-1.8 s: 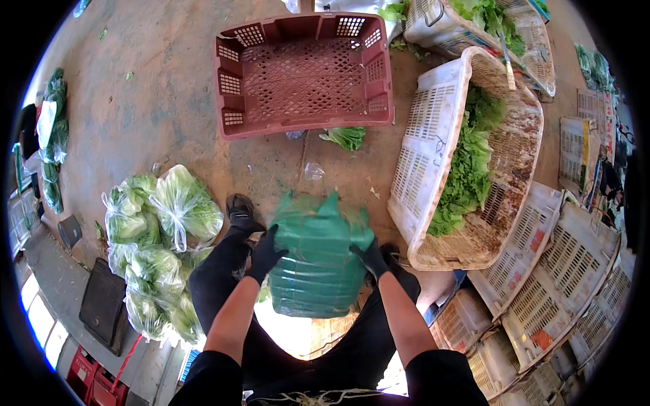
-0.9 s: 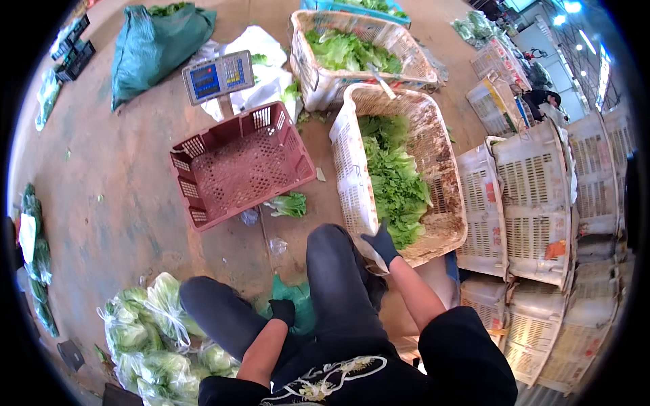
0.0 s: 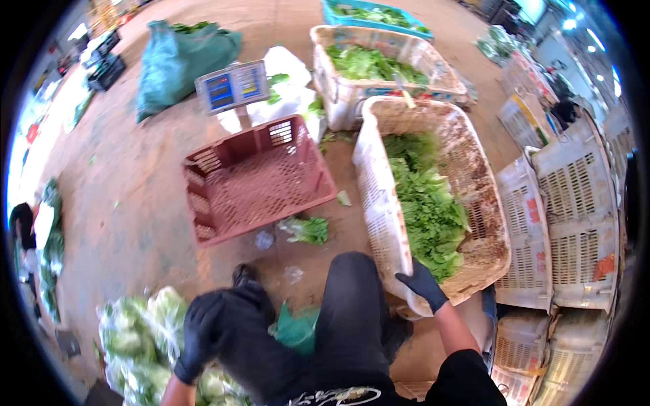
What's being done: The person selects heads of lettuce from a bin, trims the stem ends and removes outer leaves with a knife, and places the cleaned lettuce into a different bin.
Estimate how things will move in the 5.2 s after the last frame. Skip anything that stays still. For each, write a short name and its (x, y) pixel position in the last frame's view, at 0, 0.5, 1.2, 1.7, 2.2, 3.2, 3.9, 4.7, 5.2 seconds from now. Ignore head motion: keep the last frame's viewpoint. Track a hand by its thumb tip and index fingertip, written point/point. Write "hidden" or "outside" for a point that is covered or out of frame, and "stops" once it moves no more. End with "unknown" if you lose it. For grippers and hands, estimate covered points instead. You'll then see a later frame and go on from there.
stained white basket of lettuce heads: (432, 201) (432, 201) (432, 201) (432, 201) (432, 206) (421, 202) (420, 171) stops
knife: (407, 97) (413, 85) (561, 319) (587, 273) (507, 247) (520, 248) (521, 56) (446, 14) (458, 39)
left hand: (228, 328)/(221, 303) (212, 342)/(212, 339) outside (550, 306)/(536, 301) (474, 284)/(455, 287) (493, 292)/(477, 295) (575, 159)/(562, 168) (543, 79)/(539, 88) (528, 106)/(525, 114)
right hand: (398, 271)/(406, 250) (405, 88)/(412, 88) (570, 310)/(568, 307) (605, 271)/(601, 263) (518, 245)/(517, 241) (541, 248)/(535, 249) (539, 38)/(536, 41) (485, 9)/(480, 13) (496, 43)/(491, 44)

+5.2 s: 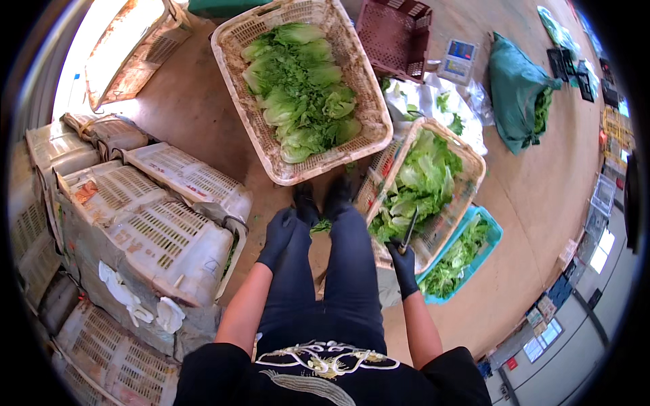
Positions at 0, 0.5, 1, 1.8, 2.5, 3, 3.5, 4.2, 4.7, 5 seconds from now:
knife: (409, 231) (391, 129) (388, 125) (384, 121) (382, 119) (387, 123) (405, 129) (347, 221) (390, 238) (411, 242)
head of lettuce: (337, 132) (337, 132) (337, 132) (343, 128) (337, 130) (336, 129) (341, 140) (314, 217) (360, 225) (371, 236)
left hand: (295, 219)/(289, 209) (349, 108)/(349, 92) (323, 126)/(328, 119) (361, 122)/(355, 114) (356, 124)/(358, 112) (355, 127)/(355, 117) (334, 127)/(339, 93) (310, 202)/(326, 188) (389, 220)/(394, 212) (401, 231)/(410, 225)
right hand: (389, 245)/(391, 240) (384, 129)/(392, 120) (384, 131)/(392, 120) (384, 130)/(392, 118) (384, 129)/(393, 117) (386, 130)/(394, 120) (381, 142)/(379, 116) (361, 220)/(357, 205) (399, 243)/(404, 235) (407, 239)/(406, 241)

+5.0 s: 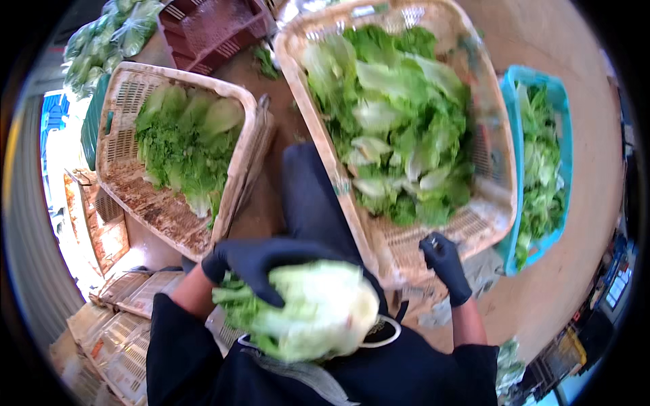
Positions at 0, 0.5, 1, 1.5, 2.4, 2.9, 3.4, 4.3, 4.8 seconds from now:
knife: (435, 242) (360, 280) (431, 222) (478, 144) (474, 171) (461, 130) (396, 163) (411, 189) (417, 160)
head of lettuce: (300, 310) (303, 277) (315, 277) (322, 257) (403, 229) (357, 226) (347, 221) (357, 249) (362, 220)
left hand: (282, 313)/(340, 259) (288, 266)/(334, 221) (304, 267)/(340, 230) (330, 200)/(351, 195) (401, 199)/(407, 185) (357, 177)/(381, 169) (326, 178)/(320, 164) (320, 213)/(355, 210) (306, 210)/(332, 177)
right hand: (421, 243)/(424, 248) (396, 279)/(397, 262) (422, 234)/(424, 225) (428, 190)/(433, 175) (454, 203)/(445, 192) (447, 163)/(445, 148) (379, 204)/(381, 178) (424, 246)/(432, 232) (412, 210)/(393, 199)

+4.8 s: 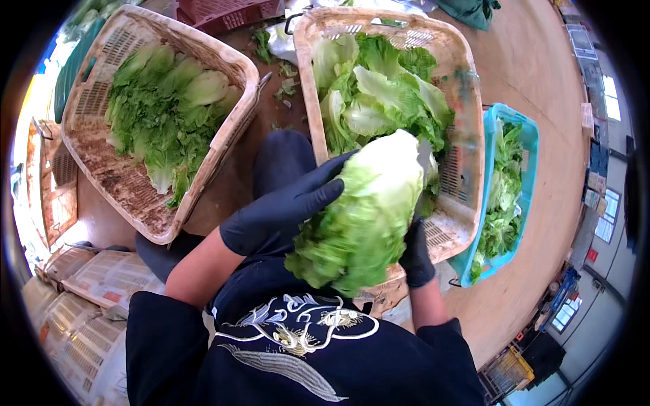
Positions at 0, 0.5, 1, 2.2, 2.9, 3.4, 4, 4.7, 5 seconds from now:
knife: (424, 162) (459, 161) (426, 200) hidden (351, 220) (350, 220) (350, 205) (344, 241) (367, 254)
head of lettuce: (361, 213) (324, 213) (325, 242) (292, 295) (147, 62) stops
head of lettuce: (201, 91) (201, 91) (201, 91) (201, 91) (201, 91) (206, 92) (170, 96) (265, 260) (293, 285)
left hand: (344, 183)/(355, 160) (308, 188)/(331, 172) (314, 218)/(342, 210) (234, 300)/(300, 232) (182, 90)/(173, 78) (215, 82)/(217, 68) (181, 83)/(185, 63) (301, 223)/(322, 205) (336, 258)/(354, 223)
right hand: (414, 207)/(392, 197) (404, 185)/(409, 162) (448, 188)/(438, 163) (394, 254)/(390, 263) (328, 236)/(327, 234) (329, 229)/(327, 223) (329, 223)/(328, 214) (375, 266)/(376, 236) (389, 259)/(389, 245)

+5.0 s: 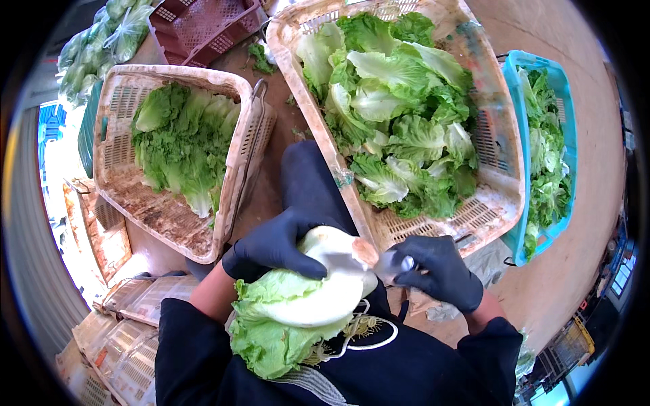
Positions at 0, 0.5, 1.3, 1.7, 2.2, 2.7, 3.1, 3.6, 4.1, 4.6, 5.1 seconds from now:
knife: (371, 266) (385, 279) (394, 291) (478, 185) (483, 166) (489, 140) (479, 126) (479, 153) (477, 193) (414, 244) (495, 165)
head of lettuce: (300, 299) (318, 287) (353, 268) (363, 244) (457, 236) (388, 209) (364, 209) (413, 202) (384, 220) (371, 247) (383, 247)
left hand: (322, 279)/(346, 238) (354, 262)/(373, 223) (399, 211)/(405, 213) (392, 175)/(400, 181) (426, 154)/(413, 102) (395, 181)/(406, 171) (375, 162)/(387, 164) (364, 145)/(383, 126) (378, 180)/(401, 176) (369, 206)/(391, 199) (377, 212)/(395, 206)
right hand: (394, 271)/(396, 254) (406, 297)/(411, 261) (420, 255)/(416, 239) (452, 207)/(450, 204) (482, 184)/(466, 180) (460, 187)/(466, 163) (469, 157)/(472, 147) (416, 180)/(410, 166) (447, 191)/(446, 161) (426, 211)/(411, 196) (461, 181)/(462, 174)

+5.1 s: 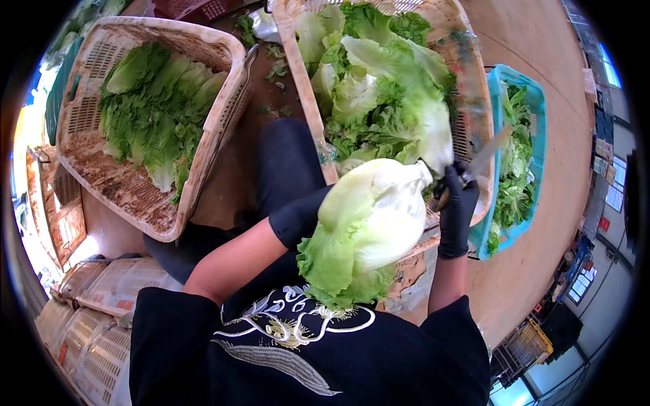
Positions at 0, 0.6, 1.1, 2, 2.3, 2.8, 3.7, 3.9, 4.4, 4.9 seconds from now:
knife: (483, 158) (405, 216) (393, 208) (342, 202) (345, 197) (349, 194) (351, 190) (352, 194) (344, 179) (290, 95)
head of lettuce: (366, 229) (355, 245) (188, 148) (99, 115) stops
head of lettuce: hidden hidden hidden (177, 152) (172, 160) (178, 153) (186, 142) (185, 143) (162, 139) (217, 224)
left hand: (365, 191)/(381, 187) (371, 203)/(392, 186) (151, 144)/(165, 127) (184, 167)/(182, 140) (112, 139)/(101, 130) (185, 192)/(170, 163) (177, 160)/(164, 153) (177, 158)/(180, 161) (152, 163)/(151, 148) (178, 152)/(193, 140)
right hand: (450, 169)/(450, 163) (416, 238)/(422, 216) (396, 217)/(382, 226) (350, 209)/(329, 218) (353, 206)/(332, 215) (355, 202)/(334, 212) (359, 198)/(336, 207) (360, 201)/(337, 210) (346, 193)/(326, 199) (278, 146)/(265, 135)

